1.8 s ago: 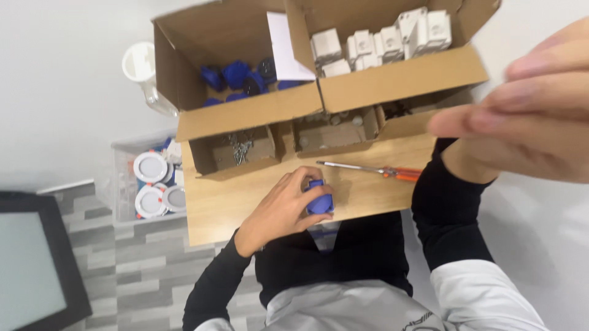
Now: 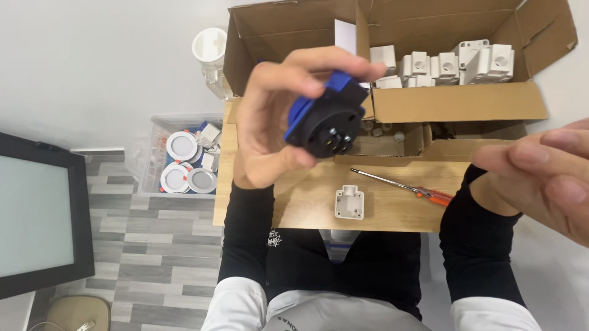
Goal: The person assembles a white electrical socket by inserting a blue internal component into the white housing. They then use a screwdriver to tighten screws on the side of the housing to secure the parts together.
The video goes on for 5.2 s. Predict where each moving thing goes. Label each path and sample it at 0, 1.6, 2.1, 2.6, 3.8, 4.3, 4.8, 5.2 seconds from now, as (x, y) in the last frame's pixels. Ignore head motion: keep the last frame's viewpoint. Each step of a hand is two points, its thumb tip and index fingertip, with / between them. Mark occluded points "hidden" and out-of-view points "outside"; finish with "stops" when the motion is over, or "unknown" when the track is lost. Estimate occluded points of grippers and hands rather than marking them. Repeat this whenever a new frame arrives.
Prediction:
blue socket insert with hinged lid: (326, 116) (375, 86) (214, 58) hidden (260, 74) (280, 67) (300, 79) (301, 88)
orange-handled screwdriver: (412, 189) (412, 189) (412, 189) (412, 189) (419, 89) (388, 88) (426, 100) (412, 107)
left hand: (310, 154)/(318, 91) (366, 102)/(393, 61) (258, 69)/(235, 32) unknown
right hand: (488, 148)/(570, 186) (406, 63)/(412, 76) unknown

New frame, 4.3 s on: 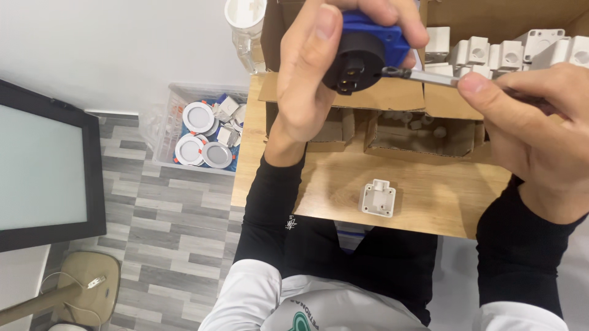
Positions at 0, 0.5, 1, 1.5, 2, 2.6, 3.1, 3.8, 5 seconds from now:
blue socket insert with hinged lid: (364, 52) (390, 70) (381, 80) (361, 82) (382, 90) (377, 86) (324, 103) (375, 107) (398, 116)
orange-handled screwdriver: (469, 85) (507, 102) (491, 110) (478, 125) (484, 123) (477, 114) (500, 120) (478, 140) (494, 144)
left hand: (329, 12)/(391, 20) (368, 43)/(419, 45) (377, 53)/(403, 55) (353, 63)/(373, 53) (374, 66)/(395, 66) (368, 57)/(395, 56) (292, 86)/(326, 71) (350, 78)/(380, 76) (356, 118)/(406, 83)
right hand: (466, 77)/(512, 135) (477, 112)/(483, 99) (485, 95)/(450, 100) (480, 113)/(454, 112) (471, 101)/(445, 112) (470, 92)/(438, 104) (522, 117)/(509, 116) (463, 122)/(434, 132) (511, 143)/(457, 126)

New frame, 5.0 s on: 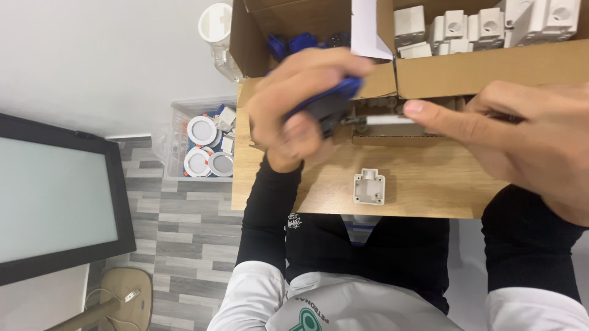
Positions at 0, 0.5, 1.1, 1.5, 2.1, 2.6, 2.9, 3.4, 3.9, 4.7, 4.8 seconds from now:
blue socket insert with hinged lid: (326, 104) (177, 32) (272, 25) (340, 47) (392, 59) (390, 75) (400, 69) (394, 78) (401, 86) (386, 101) (384, 100)
orange-handled screwdriver: (460, 119) (515, 69) (506, 69) (507, 95) (459, 100) (527, 100) (504, 64) (493, 96) (524, 84) (485, 108) (484, 118)
left hand: (285, 112)/(329, 71) (148, 56)/outside (317, 52)/outside (371, 70)/outside (381, 103)/outside (358, 61)/(429, 13) (360, 59)/(434, 26) (348, 61)/(431, 12) (339, 77)/(433, 48) (346, 91)/(427, 35) (353, 100)/(425, 34)
right hand: (482, 115)/(419, 106) (494, 83)/(490, 42) (484, 70)/(496, 42) (429, 87)/(472, 32) (382, 89)/(427, 39) (478, 101)/(458, 35) (541, 14)/(484, 13) (435, 129)/(449, 32) (520, 95)/(448, 53) (384, 148)/(432, 55) (372, 138)/(426, 56)

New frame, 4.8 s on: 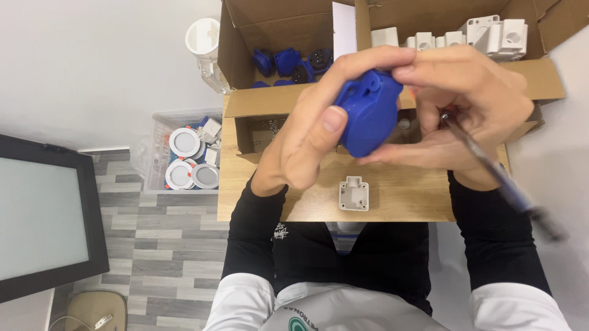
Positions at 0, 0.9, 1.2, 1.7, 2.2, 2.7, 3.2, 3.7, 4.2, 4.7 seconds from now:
blue socket insert with hinged lid: (368, 112) (289, 86) (247, 77) (246, 44) (225, 50) (235, 38) (262, 54) hidden hidden hidden
white square socket housing: (353, 195) (353, 195) (353, 195) (353, 195) (353, 195) (343, 200) (357, 176) (382, 134) (392, 124) (388, 133)
orange-handled screwdriver: (456, 129) (488, 201) (487, 201) (477, 200) (408, 186) (368, 189) (363, 183) (445, 164) (463, 168) (453, 172)
left hand: (342, 112)/(402, 55) (326, 103)/(288, 47) (291, 81)/(231, 42) (281, 75)/(233, 9) (210, 43)/(211, 21) (260, 16)/(236, 15) (268, 64)/(260, 32) (348, 100)/(343, 41) (378, 154)/(402, 69) (362, 153)/(400, 73)
right hand: (357, 148)/(403, 74) (389, 187)/(454, 161) (391, 186)/(441, 160) (391, 179)/(427, 161) (370, 181)/(355, 155) (344, 218)/(344, 187) (353, 199)/(350, 191) (398, 156)/(386, 121) (385, 148)/(406, 115) (372, 157)/(406, 123)

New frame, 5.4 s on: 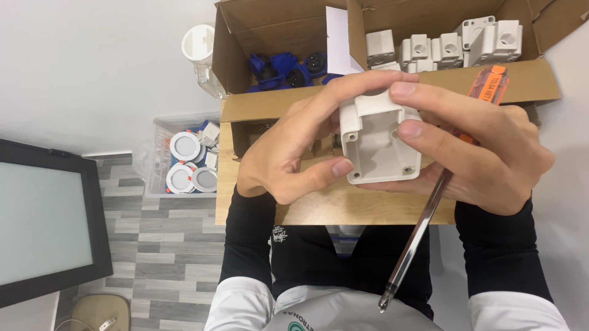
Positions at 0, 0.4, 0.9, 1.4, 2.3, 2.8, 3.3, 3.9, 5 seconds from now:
white square socket housing: (380, 140) (381, 133) (376, 122) (365, 114) (363, 111) (348, 92) (348, 99) (357, 120) (366, 144)
orange-handled screwdriver: (447, 175) (437, 179) (423, 171) (414, 164) (411, 164) (472, 152) (481, 150) (441, 174) (442, 178)
left hand: (352, 158)/(392, 74) (357, 161)/(387, 73) (367, 159)/(377, 72) (360, 146)/(364, 62) (358, 145)/(361, 58) (333, 121)/(344, 35) (332, 134)/(342, 41) (355, 161)/(367, 90) (351, 181)/(380, 104)
right hand: (380, 165)/(408, 127) (372, 171)/(376, 142) (364, 153)/(367, 129) (372, 129)/(356, 120) (378, 118)/(358, 115) (395, 119)/(434, 110) (423, 101)/(425, 97) (391, 123)/(396, 123) (415, 123)/(405, 135)

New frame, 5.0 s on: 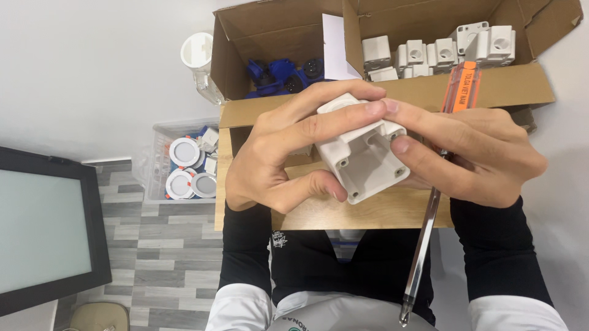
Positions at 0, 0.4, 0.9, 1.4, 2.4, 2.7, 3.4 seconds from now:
white square socket housing: (362, 149) (361, 149) (360, 148) (358, 149) (347, 140) (346, 140) (345, 136)
orange-handled screwdriver: (438, 182) (438, 181) (436, 182) (435, 182) (420, 177) (419, 177) (416, 169)
left hand: (348, 185)/(375, 110) (347, 185)/(375, 111) (351, 182)/(372, 109) (350, 183)/(369, 111) (348, 180)/(358, 108) (345, 182)/(356, 107) (346, 173)/(355, 98)
right hand: (410, 128)/(401, 140) (404, 129)/(398, 141) (399, 126)/(398, 135) (393, 131)/(397, 122) (379, 144)/(387, 130) (378, 140)/(383, 131) (376, 138)/(383, 118)

